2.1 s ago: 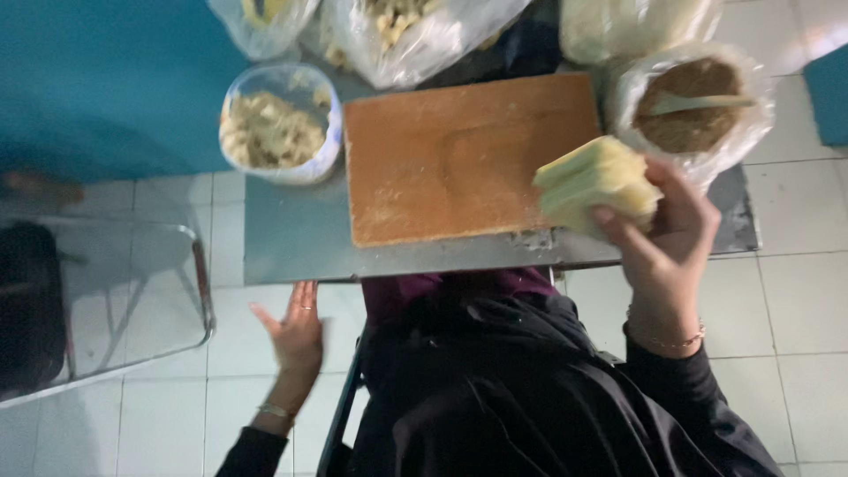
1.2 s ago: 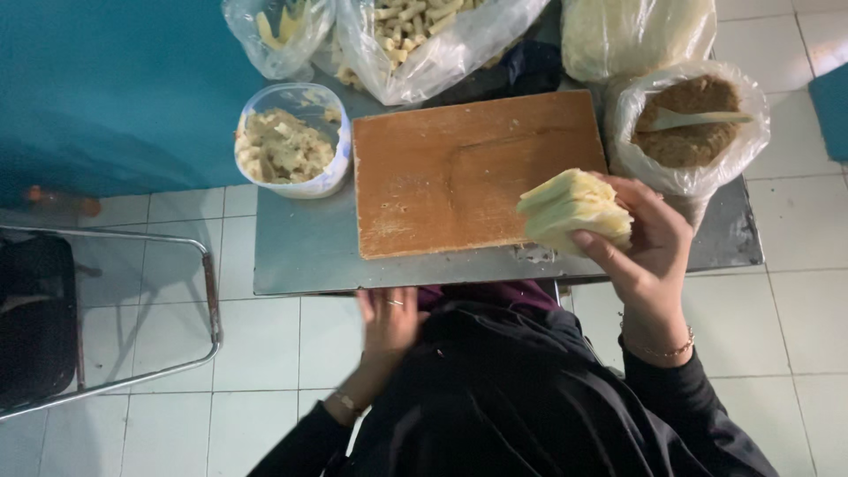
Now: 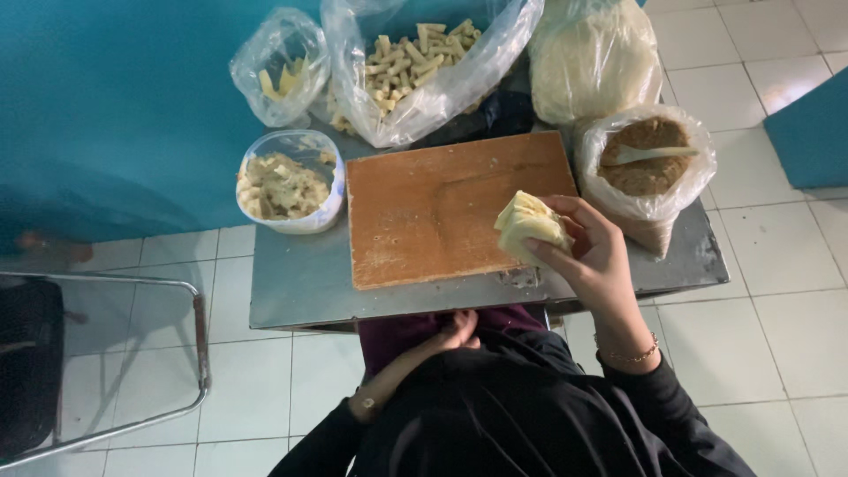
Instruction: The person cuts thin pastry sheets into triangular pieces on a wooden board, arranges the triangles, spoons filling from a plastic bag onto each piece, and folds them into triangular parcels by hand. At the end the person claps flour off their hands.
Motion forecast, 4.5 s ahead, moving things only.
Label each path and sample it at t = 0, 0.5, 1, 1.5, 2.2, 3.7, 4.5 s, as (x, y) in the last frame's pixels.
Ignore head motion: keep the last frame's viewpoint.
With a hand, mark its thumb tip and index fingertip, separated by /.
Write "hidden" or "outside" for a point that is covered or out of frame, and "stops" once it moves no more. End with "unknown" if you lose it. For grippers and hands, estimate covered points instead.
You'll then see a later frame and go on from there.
stack of yellow pastry sheets: (531, 227) (452, 252) (449, 269) (455, 276) (473, 288) (448, 265) (442, 266)
triangular pastry sheet: hidden hidden hidden hidden (518, 244) (554, 227) (554, 227)
left hand: (492, 341)/(500, 312) (418, 256)/(446, 203) (461, 282)/(459, 228) (470, 287)/(468, 236) (478, 292)/(490, 272) (451, 283)/(456, 230) (450, 281)/(443, 231)
right hand: (530, 242)/(539, 200) (466, 279)/(467, 235) (471, 283)/(472, 271) (482, 281)/(480, 271) (546, 228)/(545, 227) (462, 280)/(469, 264) (471, 272)/(469, 253)

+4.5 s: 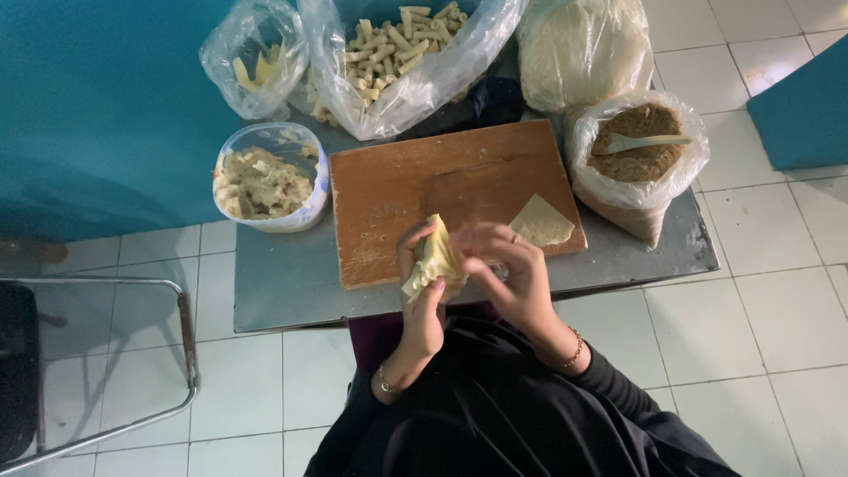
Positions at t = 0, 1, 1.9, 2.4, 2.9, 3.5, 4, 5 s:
stack of yellow pastry sheets: (433, 261) (434, 260) (396, 257) (397, 257) (436, 264) (444, 268) (442, 265) (456, 270)
triangular pastry sheet: hidden hidden (474, 215) (466, 232) stops
left hand: (442, 276)/(433, 225) (450, 279)/(436, 228) (394, 256)/(384, 216) (396, 256)/(385, 216) (417, 256)/(438, 224) (447, 273)/(449, 228) (441, 268)/(445, 228) (452, 283)/(459, 234)
right hand: (463, 267)/(460, 247) (453, 274)/(455, 256) (471, 241)/(468, 234) (462, 266)/(460, 251) (447, 286)/(454, 260) (457, 277)/(455, 258) (455, 282)/(459, 265) (498, 240)/(491, 233)

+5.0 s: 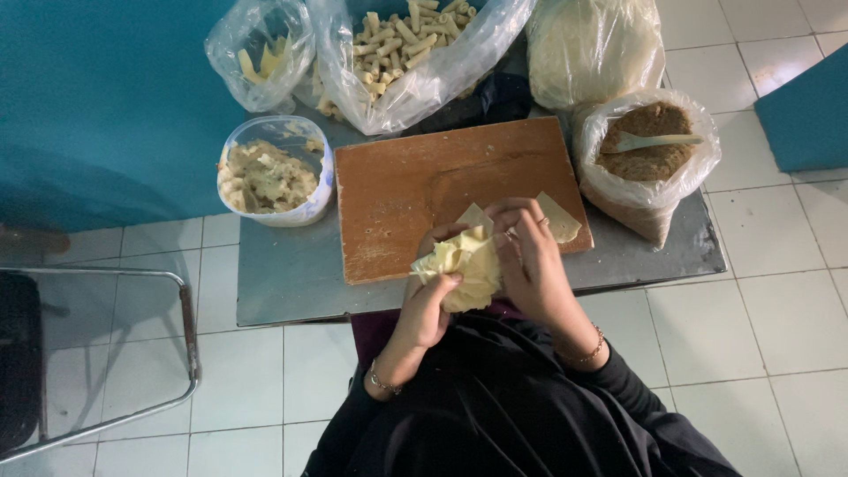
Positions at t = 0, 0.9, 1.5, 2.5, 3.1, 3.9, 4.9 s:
stack of yellow pastry sheets: (460, 268) (404, 269) (308, 256) (314, 251) (316, 249) (373, 251) (337, 240)
triangular pastry sheet: hidden (499, 228) (468, 200) (410, 219) (400, 224) (402, 236) (402, 236)
triangular pastry sheet: hidden hidden hidden hidden hidden (424, 196) (430, 171)
left hand: (455, 280)/(462, 231) (376, 274)/(411, 227) (275, 281)/(291, 214) (288, 274)/(296, 210) (291, 272)/(298, 206) (363, 263)/(369, 209) (326, 248)/(328, 199)
right hand: (503, 238)/(496, 231) (538, 200)/(534, 200) (496, 190)/(478, 182) (411, 244)/(415, 238) (395, 249)/(395, 245) (444, 196)/(440, 197) (456, 200)/(443, 195)

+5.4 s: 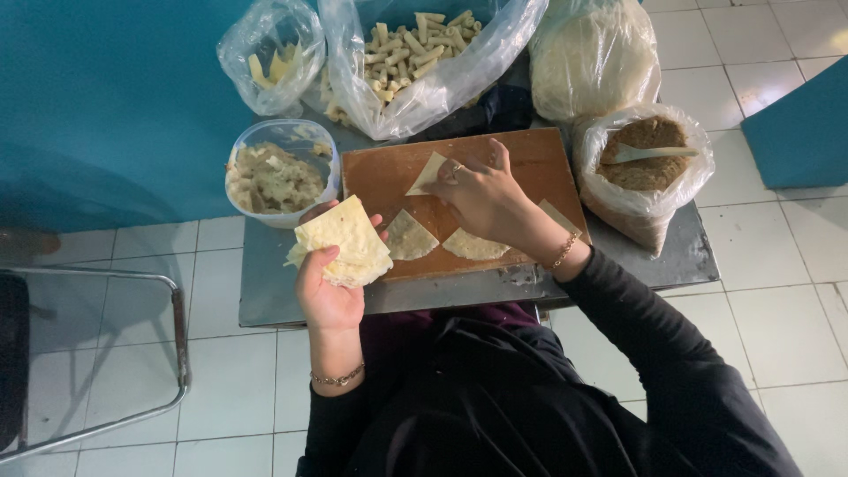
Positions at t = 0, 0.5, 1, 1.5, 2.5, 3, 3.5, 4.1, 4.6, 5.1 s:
stack of yellow pastry sheets: (341, 242) (345, 243) (395, 246) (405, 255) (298, 253) stops
left hand: (331, 250)/(332, 202) (334, 248)/(338, 202) (377, 251)/(391, 203) (414, 252)/(408, 211) (283, 246)/(266, 226) (290, 251)/(280, 246) (263, 250)/(243, 230) (257, 253)/(242, 229) (343, 256)/(345, 244) (396, 276)/(399, 253)
right hand: (450, 198)/(424, 187) (454, 213)/(427, 200) (415, 266)/(418, 239) (427, 245)/(425, 234) (529, 165)/(536, 169) (521, 191)/(519, 185) (346, 194)/(333, 181) (298, 189)/(300, 173) (393, 203)/(367, 177) (442, 239)/(422, 210)

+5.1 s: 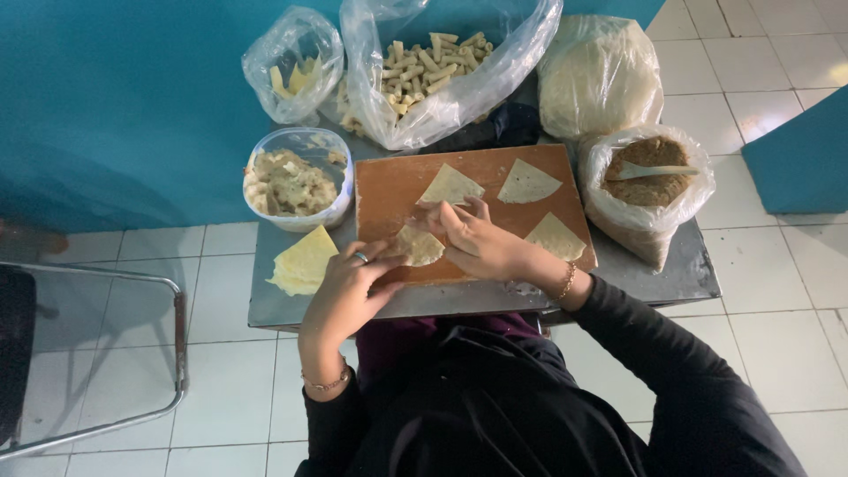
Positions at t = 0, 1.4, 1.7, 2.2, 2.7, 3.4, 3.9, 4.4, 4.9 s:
left hand: (401, 284)/(405, 261) (402, 290)/(407, 265) (402, 290)/(409, 260) (402, 295)/(405, 268) (400, 296)/(405, 272) (400, 296)/(406, 269) (401, 295)/(406, 269) (398, 296)/(405, 269) (392, 299)/(397, 275)
right hand: (447, 249)/(428, 221) (438, 254)/(416, 220) (450, 262)/(433, 239) (436, 265)/(417, 236) (446, 269)/(429, 242) (447, 263)/(435, 248) (439, 243)/(418, 230) (440, 260)/(410, 230) (438, 274)/(417, 251)

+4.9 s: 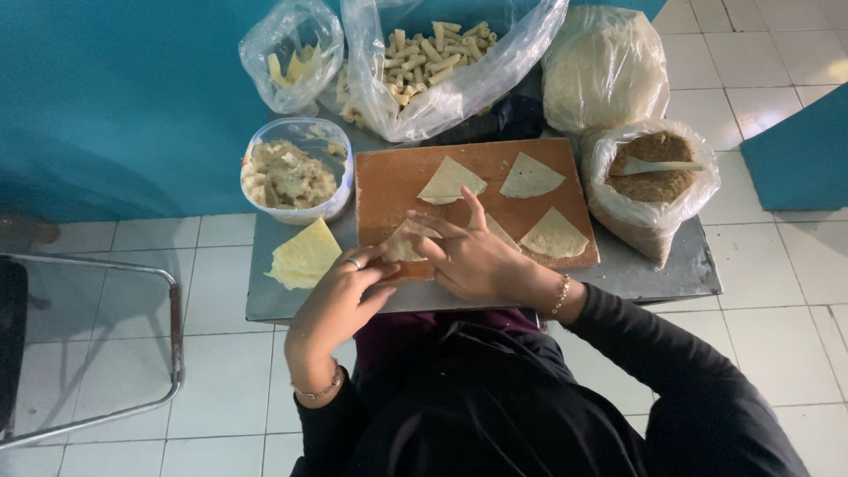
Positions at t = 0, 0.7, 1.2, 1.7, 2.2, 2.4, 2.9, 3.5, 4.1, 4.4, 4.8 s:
left hand: (391, 293)/(396, 269) (388, 282)/(389, 270) (395, 282)/(399, 268) (396, 281)/(395, 269) (396, 281)/(393, 269) (397, 273)/(391, 273) (479, 296)/(483, 267) (475, 299)/(484, 264) (473, 302)/(484, 265) stops
right hand: (438, 269)/(417, 245) (384, 245)/(379, 218) (256, 219)/(259, 190) (258, 203)/(251, 180) (346, 142)/(337, 130) (466, 178)/(464, 152) (511, 247)/(507, 213) (510, 235)/(516, 194) (512, 243)/(502, 210) (511, 251)/(506, 210) (522, 252)/(508, 222)

